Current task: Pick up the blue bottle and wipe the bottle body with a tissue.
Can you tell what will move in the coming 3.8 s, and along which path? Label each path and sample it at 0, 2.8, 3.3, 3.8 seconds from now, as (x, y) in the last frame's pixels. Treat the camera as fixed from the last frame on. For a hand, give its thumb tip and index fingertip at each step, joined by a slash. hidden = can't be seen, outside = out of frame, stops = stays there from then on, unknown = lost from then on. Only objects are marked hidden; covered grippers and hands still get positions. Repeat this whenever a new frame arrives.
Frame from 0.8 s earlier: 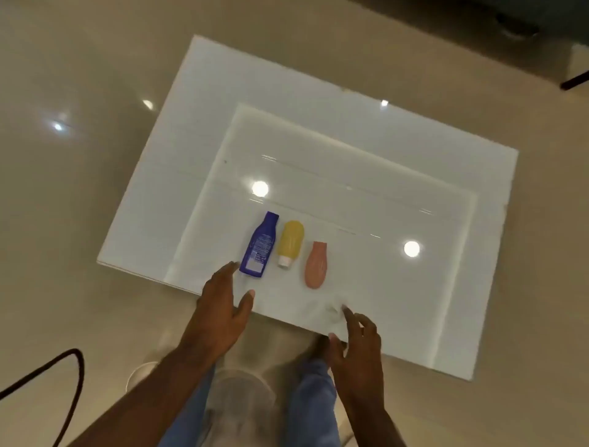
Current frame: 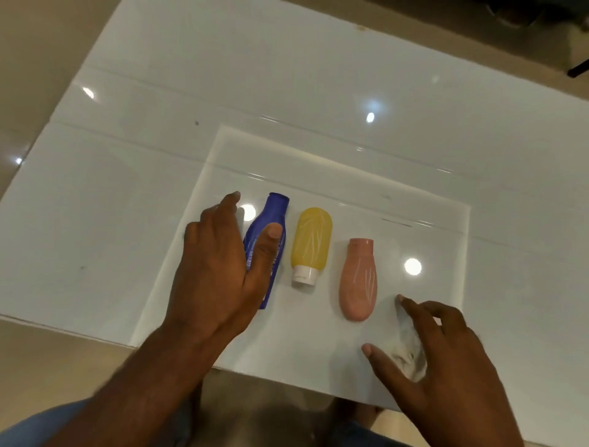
crumpled white tissue: (410, 350) (410, 350) (410, 350) (387, 359)

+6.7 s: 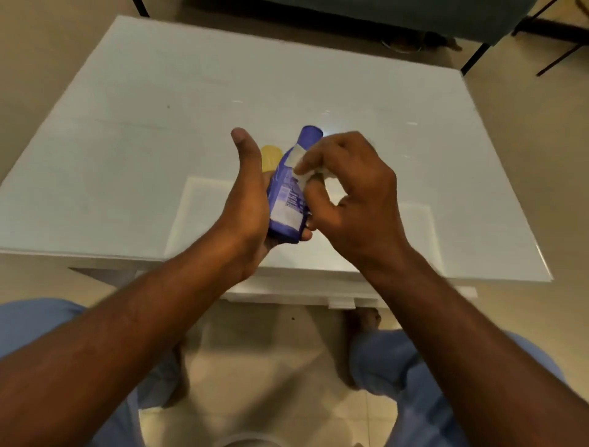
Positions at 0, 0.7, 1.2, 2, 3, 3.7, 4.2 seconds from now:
blue lotion bottle: (294, 187) (310, 189) (309, 199) (292, 181) (284, 178) (297, 203) (298, 201)
crumpled white tissue: (304, 166) (315, 170) (333, 170) (309, 160) (279, 190) (294, 185) (307, 165)
left hand: (247, 139)/(312, 168) (271, 142)/(333, 176) (266, 151)/(333, 186) (249, 133)/(310, 170) (242, 136)/(306, 177) (263, 153)/(322, 194) (253, 152)/(321, 191)
right hand: (307, 175)/(311, 165) (329, 180)/(326, 169) (343, 181)/(343, 166) (312, 163)/(314, 149) (290, 189)/(281, 176) (301, 182)/(292, 171) (313, 169)/(309, 156)

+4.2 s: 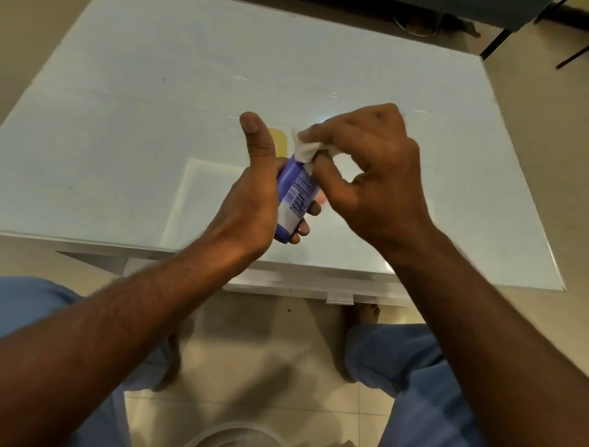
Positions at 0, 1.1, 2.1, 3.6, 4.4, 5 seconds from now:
blue lotion bottle: (299, 187) (283, 160) (285, 170) (304, 180) (281, 160) (265, 147)
crumpled white tissue: (311, 147) (281, 183) (301, 151) (325, 149) (289, 190) (268, 206)
left hand: (251, 129)/(325, 178) (283, 144)/(309, 154) (277, 144)/(296, 158) (298, 141)/(310, 165) (257, 128)/(300, 155) (235, 118)/(279, 135)
right hand: (318, 151)/(314, 137) (299, 177)/(281, 166) (317, 157)/(307, 143) (329, 148)/(322, 144) (292, 191)/(284, 188) (283, 203)/(273, 200)

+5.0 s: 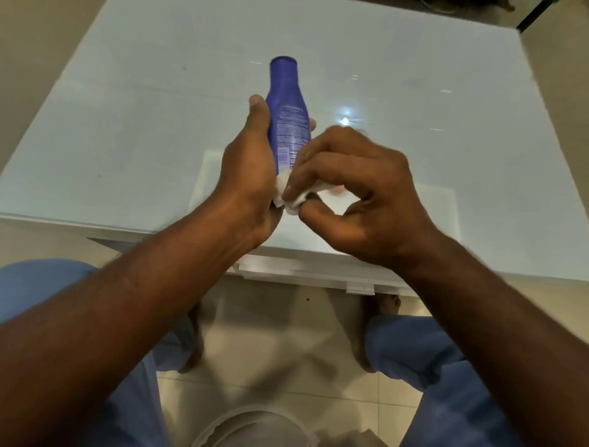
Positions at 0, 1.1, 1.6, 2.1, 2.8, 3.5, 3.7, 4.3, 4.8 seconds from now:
blue lotion bottle: (289, 132) (321, 161) (321, 159) (310, 158) (303, 155) (304, 160) (305, 164) (303, 160) (310, 159)
crumpled white tissue: (293, 192) (350, 124) (353, 124) (332, 145) (317, 178) (313, 153) (316, 136) (332, 153) (331, 147)
left hand: (259, 101)/(303, 119) (299, 122)/(338, 148) (300, 123)/(338, 147) (290, 125)/(322, 140) (287, 126)/(322, 143) (292, 129)/(323, 142) (291, 132)/(322, 147) (287, 131)/(316, 143) (290, 121)/(322, 137)
right hand: (308, 189)/(298, 186) (355, 125)/(351, 118) (359, 125)/(359, 119) (331, 148)/(327, 143) (321, 183)/(309, 170) (327, 170)/(314, 148) (332, 153)/(322, 130) (328, 150)/(322, 142) (327, 150)/(323, 139)

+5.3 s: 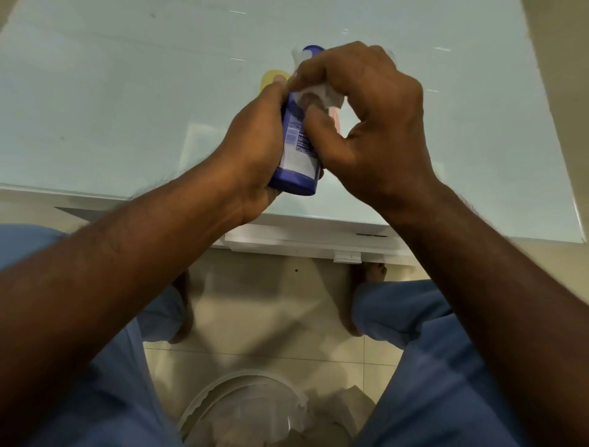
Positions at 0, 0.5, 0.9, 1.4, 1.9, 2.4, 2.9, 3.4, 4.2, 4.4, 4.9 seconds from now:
blue lotion bottle: (298, 127) (298, 117) (299, 121) (310, 131) (306, 131) (305, 132) (305, 133) (303, 138) stops
crumpled white tissue: (316, 88) (333, 81) (328, 84) (335, 70) (325, 73) (323, 76) (321, 79) (319, 82) stops
left hand: (281, 80)/(317, 102) (279, 76)/(307, 96) (281, 77)/(315, 101) (294, 83)/(325, 115) (290, 81)/(319, 110) (289, 82)/(317, 111) (288, 82)/(317, 109) (290, 80)/(322, 110) (288, 80)/(314, 107) (286, 80)/(314, 108) (288, 84)/(315, 112)
right hand: (313, 101)/(310, 87) (323, 86)/(343, 65) (320, 84)/(322, 68) (332, 72)/(336, 50) (323, 76)/(328, 52) (322, 77)/(327, 54) (322, 80)/(327, 57) (326, 92)/(320, 65) stops

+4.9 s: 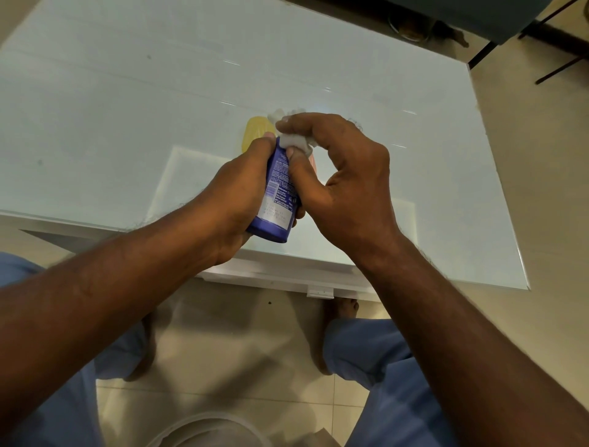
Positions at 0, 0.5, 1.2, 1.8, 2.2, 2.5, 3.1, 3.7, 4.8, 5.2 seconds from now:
blue lotion bottle: (281, 183) (281, 183) (280, 184) (280, 184) (280, 184) (280, 185) (280, 184) (280, 185) (272, 172) (276, 162)
crumpled white tissue: (294, 140) (294, 140) (293, 141) (293, 141) (293, 142) (293, 142) (293, 142) (293, 143) (288, 129) (303, 120)
left hand: (269, 136)/(292, 161) (268, 133)/(294, 159) (266, 134)/(290, 159) (266, 134)/(291, 157) (267, 134)/(291, 158) (267, 135)/(290, 159) (265, 135)/(290, 161) (267, 135)/(291, 159) (263, 142)/(295, 161) (269, 123)/(301, 165)
right hand: (301, 148)/(295, 125) (299, 148)/(295, 124) (298, 148)/(294, 125) (297, 148)/(293, 124) (298, 149)/(293, 124) (299, 149)/(294, 125) (298, 147)/(294, 125) (297, 148)/(293, 125) (297, 151)/(294, 124) (313, 140)/(309, 110)

